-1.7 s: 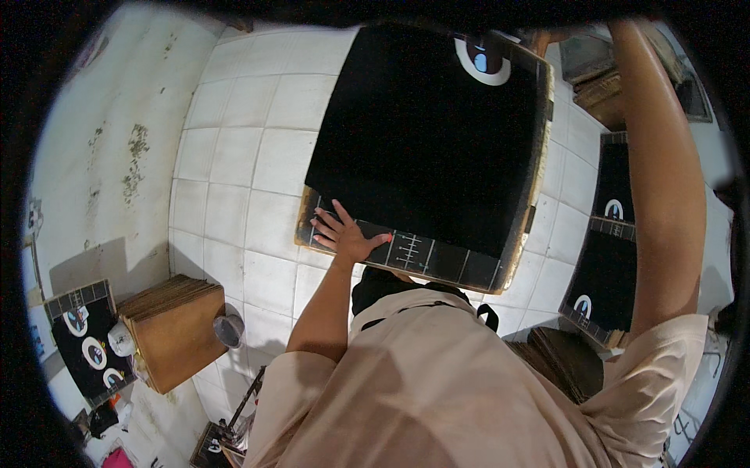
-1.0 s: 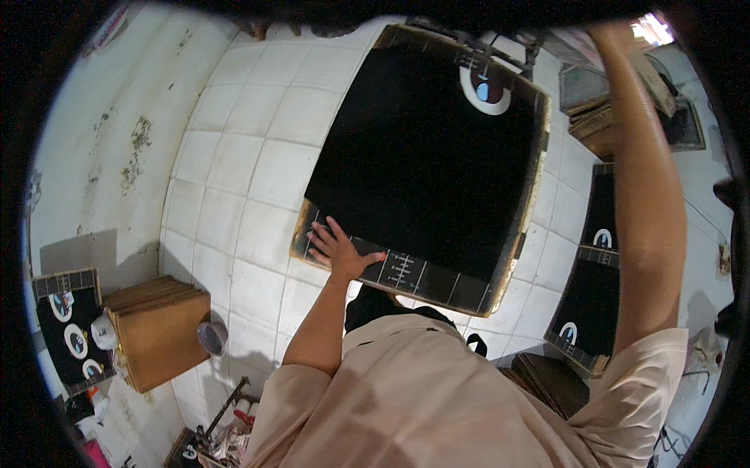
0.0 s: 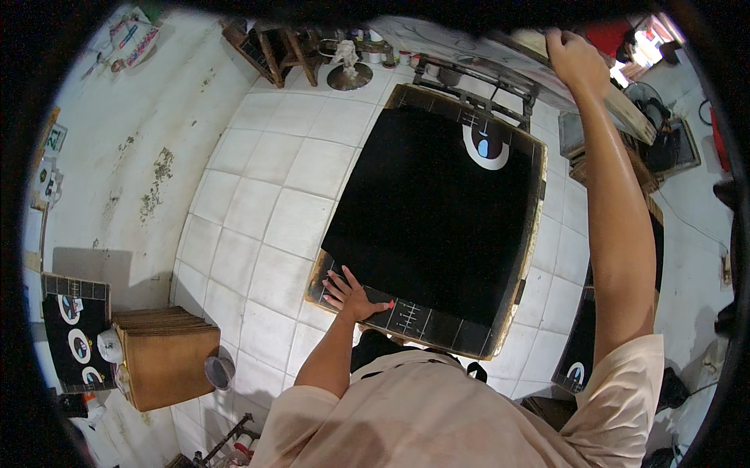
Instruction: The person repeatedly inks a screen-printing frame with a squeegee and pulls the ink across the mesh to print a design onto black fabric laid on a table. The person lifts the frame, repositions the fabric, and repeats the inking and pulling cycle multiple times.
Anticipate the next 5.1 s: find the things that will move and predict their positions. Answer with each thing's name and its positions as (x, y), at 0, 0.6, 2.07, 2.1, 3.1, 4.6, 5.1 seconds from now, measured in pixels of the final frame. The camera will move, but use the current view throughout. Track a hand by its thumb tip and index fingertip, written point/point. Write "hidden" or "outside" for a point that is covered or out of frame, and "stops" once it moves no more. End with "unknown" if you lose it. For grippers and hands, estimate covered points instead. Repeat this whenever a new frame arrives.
wooden screen-printing frame: (533, 61) (508, 57) (489, 48) (490, 47) (500, 38) (491, 35) (491, 39)

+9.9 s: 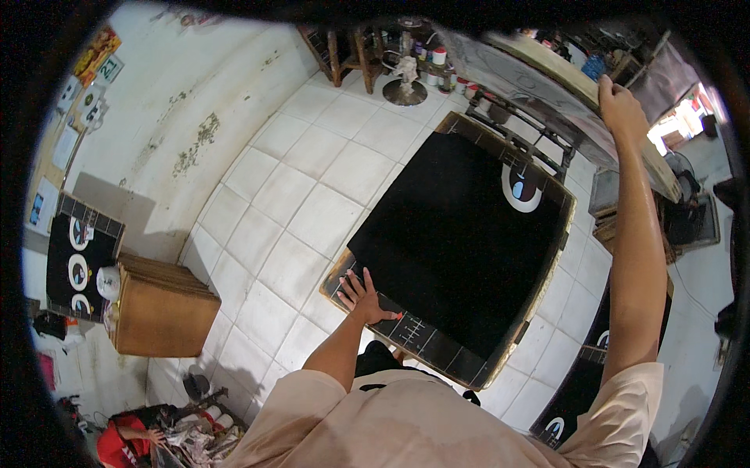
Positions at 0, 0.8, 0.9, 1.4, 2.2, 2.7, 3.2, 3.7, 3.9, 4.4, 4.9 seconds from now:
right hand: (604, 76)/(613, 85) (607, 82)/(622, 91) (607, 82)/(621, 90) (605, 78)/(618, 91) (604, 75)/(613, 83) (603, 78)/(611, 86) (603, 81)/(610, 97) (604, 81)/(606, 98) (599, 80)/(603, 96) (599, 80)/(604, 102) (596, 84)/(597, 97)

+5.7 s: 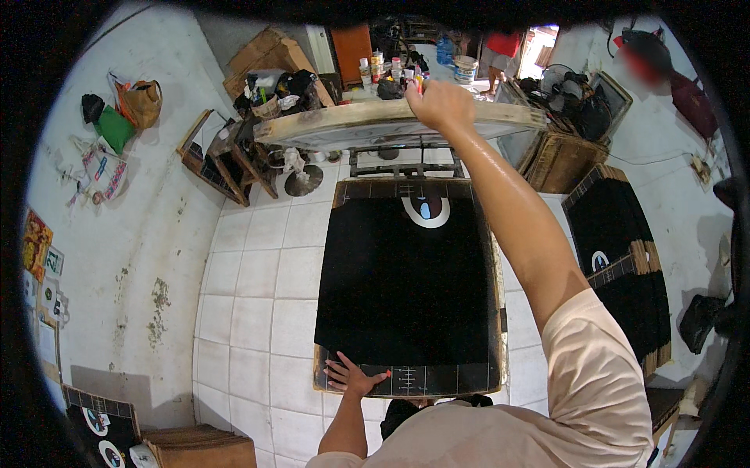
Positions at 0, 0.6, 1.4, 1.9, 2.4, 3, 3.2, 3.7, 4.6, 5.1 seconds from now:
wooden screen-printing frame: (396, 125) (397, 129) (406, 131) (437, 113) (442, 105) (441, 118) (413, 118) (350, 146) (280, 176) (256, 167)
board with black printed fabric: hidden hidden hidden (332, 277) (335, 277) (324, 283) (293, 277) (180, 317) (356, 306) (360, 302)
left hand: (388, 377)/(335, 355) (386, 379)/(335, 355) (338, 375)/(323, 368) (331, 373)/(333, 376) (348, 350)/(348, 350) (319, 336)/(321, 337) (280, 311)/(282, 320) (120, 378)/(123, 382) (292, 374)/(283, 370) (295, 376)/(282, 369)
right hand: (411, 88)/(430, 98) (410, 92)/(427, 103) (435, 80)/(458, 75) (507, 66)/(502, 53) (522, 61)/(518, 55) (520, 78)/(515, 64) (492, 83)/(487, 73) (358, 107)/(382, 100) (340, 115)/(365, 120) (338, 95)/(361, 95)

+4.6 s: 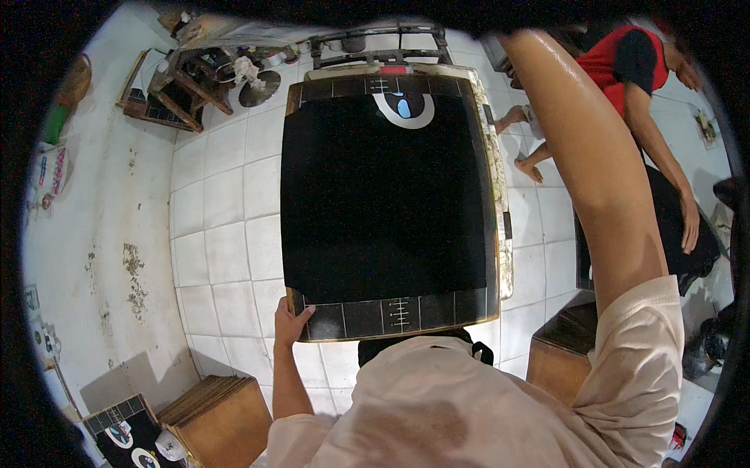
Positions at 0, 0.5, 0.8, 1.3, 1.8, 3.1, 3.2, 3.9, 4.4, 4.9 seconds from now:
wooden screen-printing frame: (293, 28) (248, 25) (275, 20) (318, 17) (361, 18) (379, 136) stops
ink-stained squeegee: hidden hidden hidden hidden hidden (405, 95) (405, 91) (409, 116) (411, 109) (402, 72)
board with black printed fabric: (387, 205) (389, 200) (390, 195) (389, 188) (376, 164) stops
left hand: (311, 306)/(298, 303) (316, 307)/(297, 303) (322, 307)/(302, 304) (324, 299)/(304, 298) (280, 168)/(260, 151) (337, 216)/(289, 187) stops
right hand: outside outside outside outside outside (414, 91)/(404, 87) (413, 88)/(403, 83) (414, 111)/(405, 105) (416, 108)/(410, 103) (405, 74)/(398, 67)

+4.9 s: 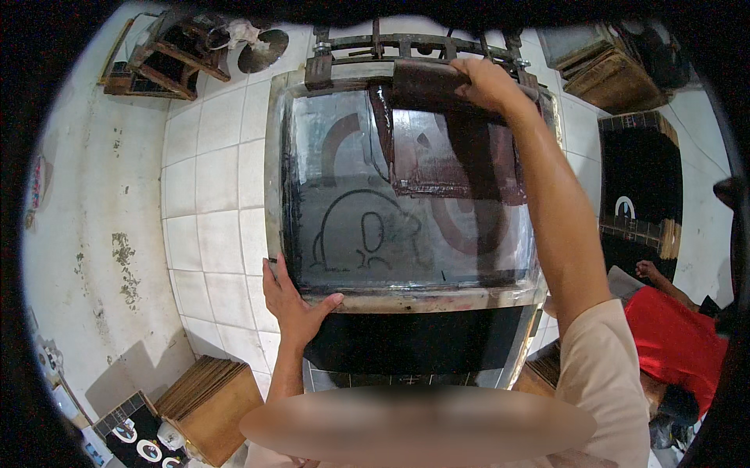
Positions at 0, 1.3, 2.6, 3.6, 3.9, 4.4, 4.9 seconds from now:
wooden screen-printing frame: (407, 190) (415, 194) (451, 6) (527, 38) (555, 55) hidden hidden
ink-stained squeegee: (459, 87) (479, 162) hidden hidden hidden hidden hidden
board with black printed fabric: hidden hidden (312, 212) (200, 296) (160, 339) (385, 290) (410, 277)
left hand: (340, 297)/(278, 255) (286, 284)/(279, 278) (314, 279)/(314, 274) (172, 326)/(175, 323) (131, 434)/(137, 439) (295, 365)/(297, 367) (321, 363)/(301, 351)
right hand: (463, 90)/(454, 75) (469, 157)/(467, 136) unknown

